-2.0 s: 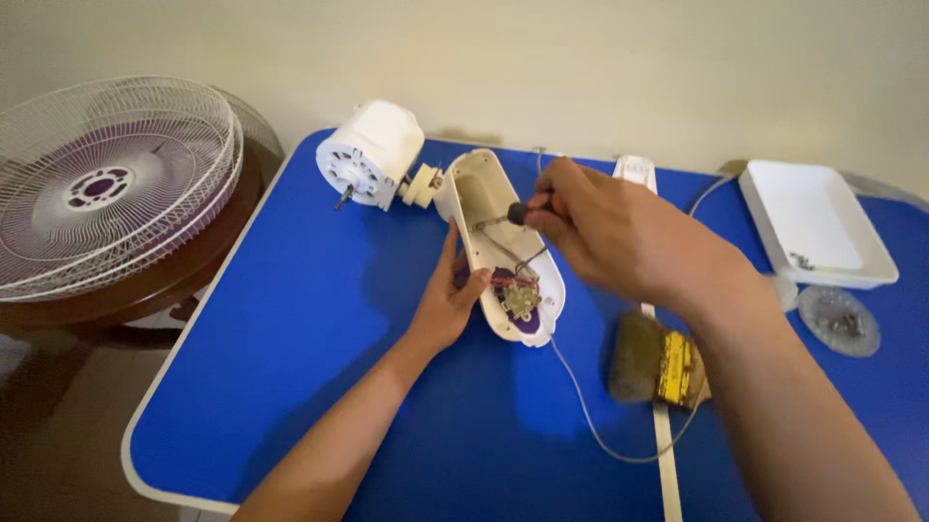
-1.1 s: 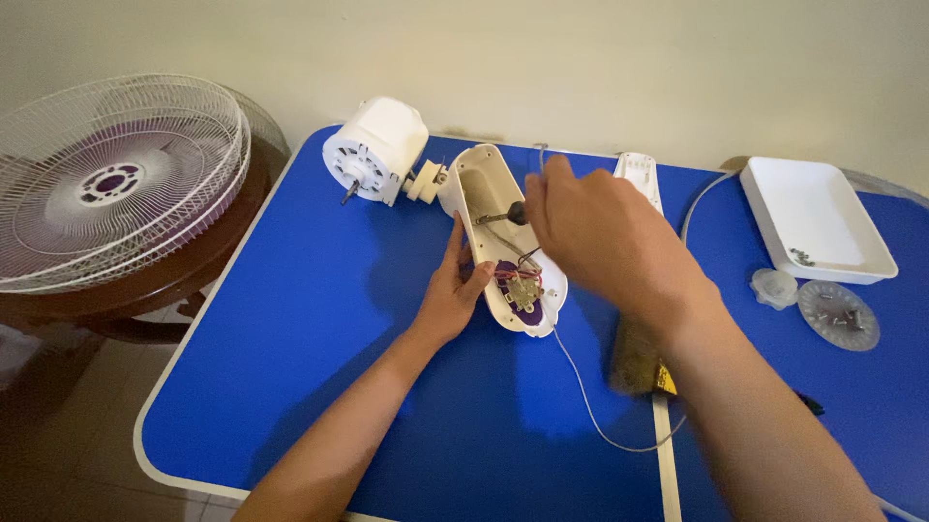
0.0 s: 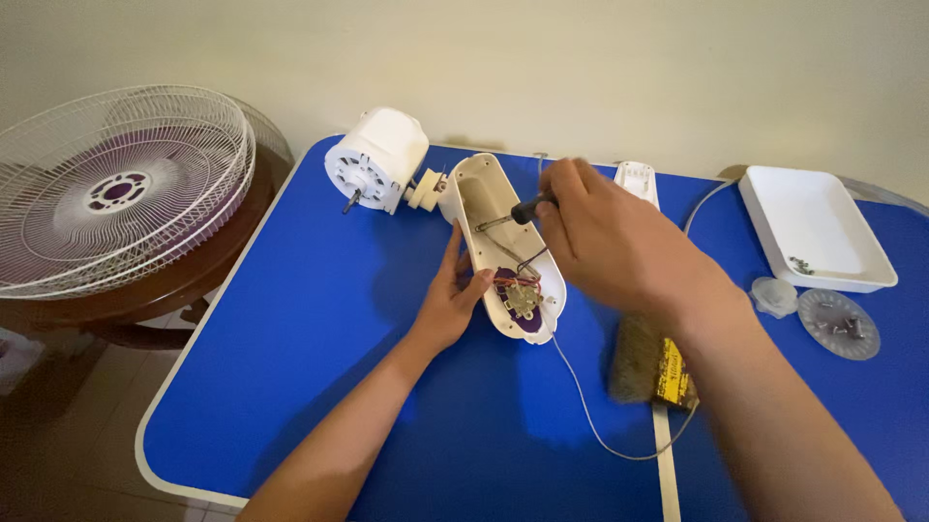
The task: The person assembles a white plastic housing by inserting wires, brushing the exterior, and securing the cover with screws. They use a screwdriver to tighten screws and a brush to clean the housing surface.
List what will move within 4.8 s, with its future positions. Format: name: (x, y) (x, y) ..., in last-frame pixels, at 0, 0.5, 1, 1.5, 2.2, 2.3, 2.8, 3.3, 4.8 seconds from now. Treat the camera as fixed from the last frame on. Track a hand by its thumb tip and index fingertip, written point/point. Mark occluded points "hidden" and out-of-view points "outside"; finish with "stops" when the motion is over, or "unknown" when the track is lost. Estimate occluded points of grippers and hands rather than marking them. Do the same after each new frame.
screwdriver with black and red handle: (527, 212) (505, 222) (515, 220) (510, 229) (519, 220) (516, 222) (525, 221) (513, 225) (564, 212)
right hand: (539, 205)/(546, 187) (541, 223)/(539, 195) (530, 225)/(547, 221) (516, 229)/(555, 224) (528, 230)/(538, 216) (527, 223)/(549, 219) (531, 217)/(542, 187) (524, 220)/(560, 218) (612, 202)/(614, 193)

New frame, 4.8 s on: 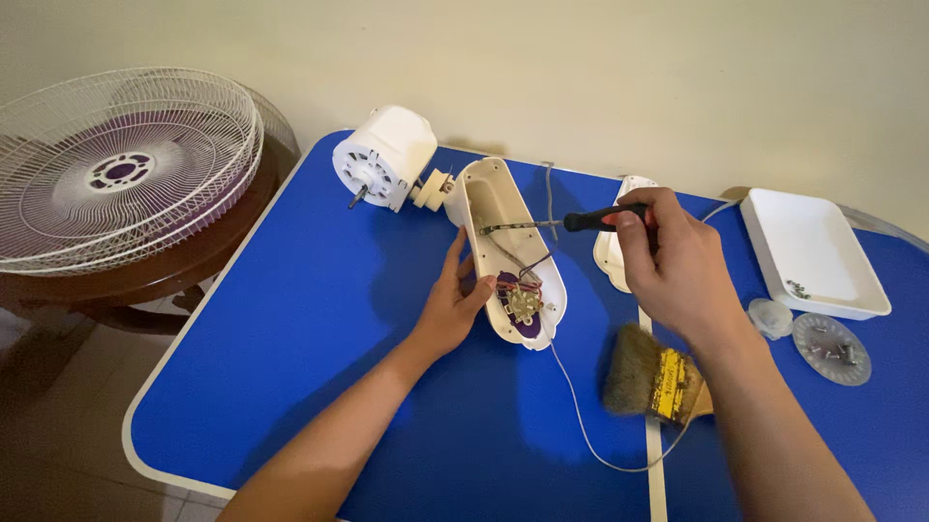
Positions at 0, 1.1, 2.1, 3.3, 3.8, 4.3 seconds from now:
screwdriver with black and red handle: (575, 222) (555, 222) (549, 218) (541, 214) stops
right hand: (623, 216)/(625, 207) (589, 238)/(582, 204) (567, 211)/(573, 183) (553, 202)/(561, 182) (553, 192)/(585, 211) (549, 215)/(571, 206)

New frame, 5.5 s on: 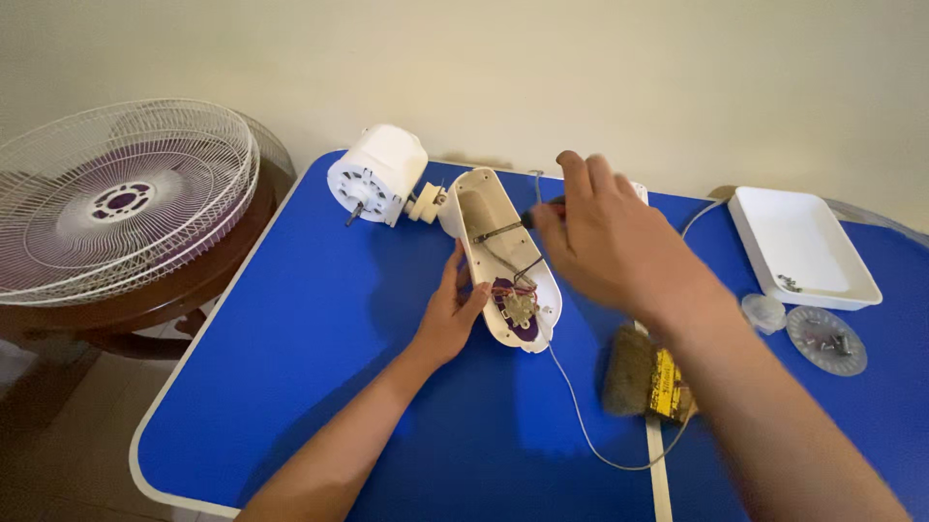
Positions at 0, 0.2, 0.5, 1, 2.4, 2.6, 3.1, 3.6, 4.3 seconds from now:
screwdriver with black and red handle: (530, 219) (535, 219) (532, 228) (523, 213) (619, 249) (594, 265) (585, 273) stops
grey power cable: (539, 188) (539, 188) (539, 188) (539, 188) (539, 188) (539, 188) (539, 188) (522, 193) (470, 152)
left hand: (485, 285)/(461, 239) (486, 286)/(460, 242) (488, 285)/(463, 240) (488, 285)/(463, 238) (484, 288)/(458, 247) (484, 286)/(460, 248) (484, 285)/(455, 244) (478, 295)/(441, 231) (471, 290)/(450, 228)
right hand: (535, 203)/(566, 161) (548, 221)/(566, 212) (534, 218)/(553, 208) (535, 217)/(547, 200) (641, 272)/(648, 257) (609, 292)/(616, 271) (594, 309)/(610, 291) (545, 189)/(539, 215) (503, 146)/(496, 140)

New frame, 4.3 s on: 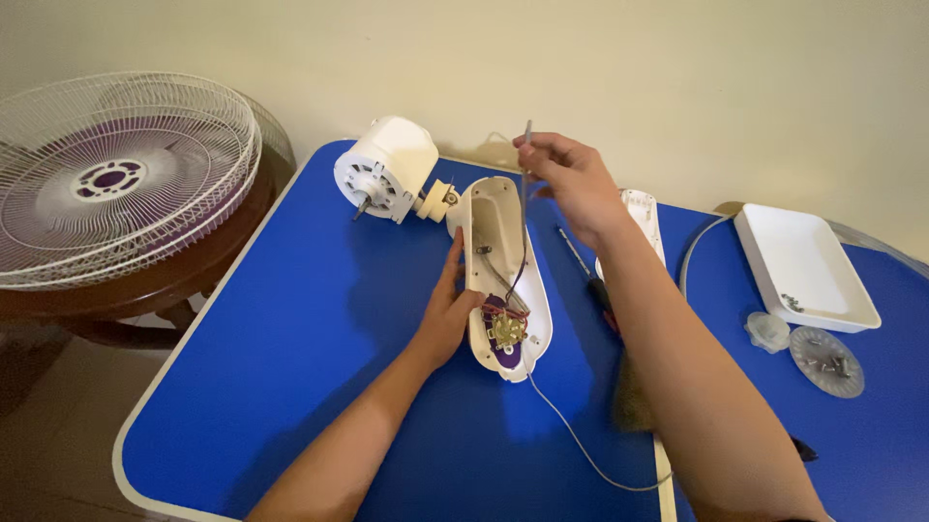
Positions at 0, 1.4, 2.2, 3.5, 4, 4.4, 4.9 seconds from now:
white plastic fan housing with motor: (501, 276) (502, 274) (497, 237) (499, 255) stops
grey power cable: (524, 171) (514, 193) stops
left hand: (479, 297)/(459, 232) (482, 300)/(457, 232) (484, 264)/(452, 214) (486, 291)/(459, 223) (484, 294)/(458, 228) (485, 295)/(459, 229) (480, 287)/(456, 226)
right hand: (523, 153)/(514, 146) (517, 187)/(522, 180) (559, 357)/(558, 347) (536, 321)/(536, 313) (539, 321)/(535, 311) (537, 320)/(533, 311) (529, 326)/(542, 311)

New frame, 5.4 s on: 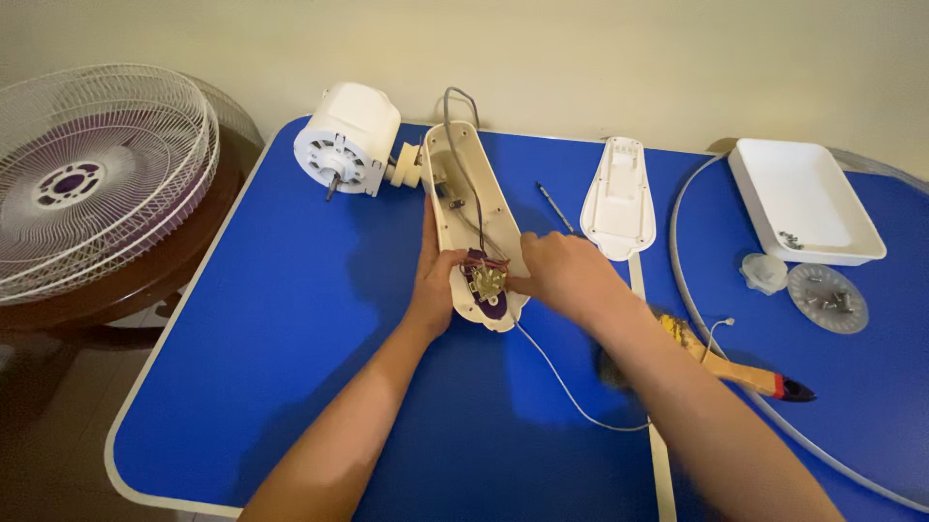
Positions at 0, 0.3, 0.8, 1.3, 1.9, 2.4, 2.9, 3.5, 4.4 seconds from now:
white plastic fan housing with motor: (473, 223) (475, 225) (477, 225) (472, 222) (468, 225) (462, 222) (481, 217) (487, 201) (484, 205)
left hand: (461, 255)/(433, 192) (462, 257)/(436, 192) (463, 258)/(437, 192) (454, 252)/(432, 188) (445, 256)/(430, 192) (444, 254)/(438, 201) (432, 233)/(480, 226) (508, 298)/(508, 278) (477, 265)/(507, 268)
right hand: (505, 286)/(539, 261) (504, 291)/(540, 271) (515, 296)/(551, 266) (522, 308)/(527, 269) (493, 311)/(499, 279) (488, 309)/(499, 273) (527, 267)/(516, 280) (546, 249)/(526, 267) (542, 256)/(520, 270)

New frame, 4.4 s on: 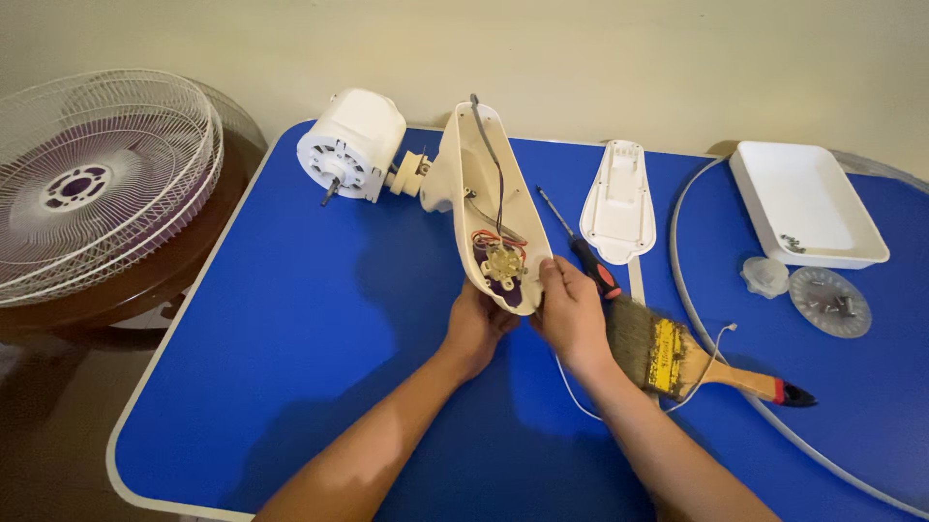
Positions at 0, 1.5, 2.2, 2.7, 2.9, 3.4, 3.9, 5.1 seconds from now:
white plastic fan housing with motor: (488, 209) (492, 207) (489, 211) (482, 223) (480, 231) (478, 234) (480, 237) (483, 243)
left hand: (480, 268)/(510, 271) (492, 267)/(495, 253) (496, 284)/(498, 272) (482, 276)/(473, 259) (407, 236)/(478, 233) (441, 239)/(483, 235) (453, 245)/(487, 243) (458, 251)/(484, 240)
right hand: (545, 260)/(523, 274) (544, 265)/(518, 275) (547, 267)/(520, 273) (544, 271)/(525, 259) (544, 275)/(532, 264) (525, 282)/(524, 263) (505, 292)/(512, 266) (510, 291)/(513, 269)

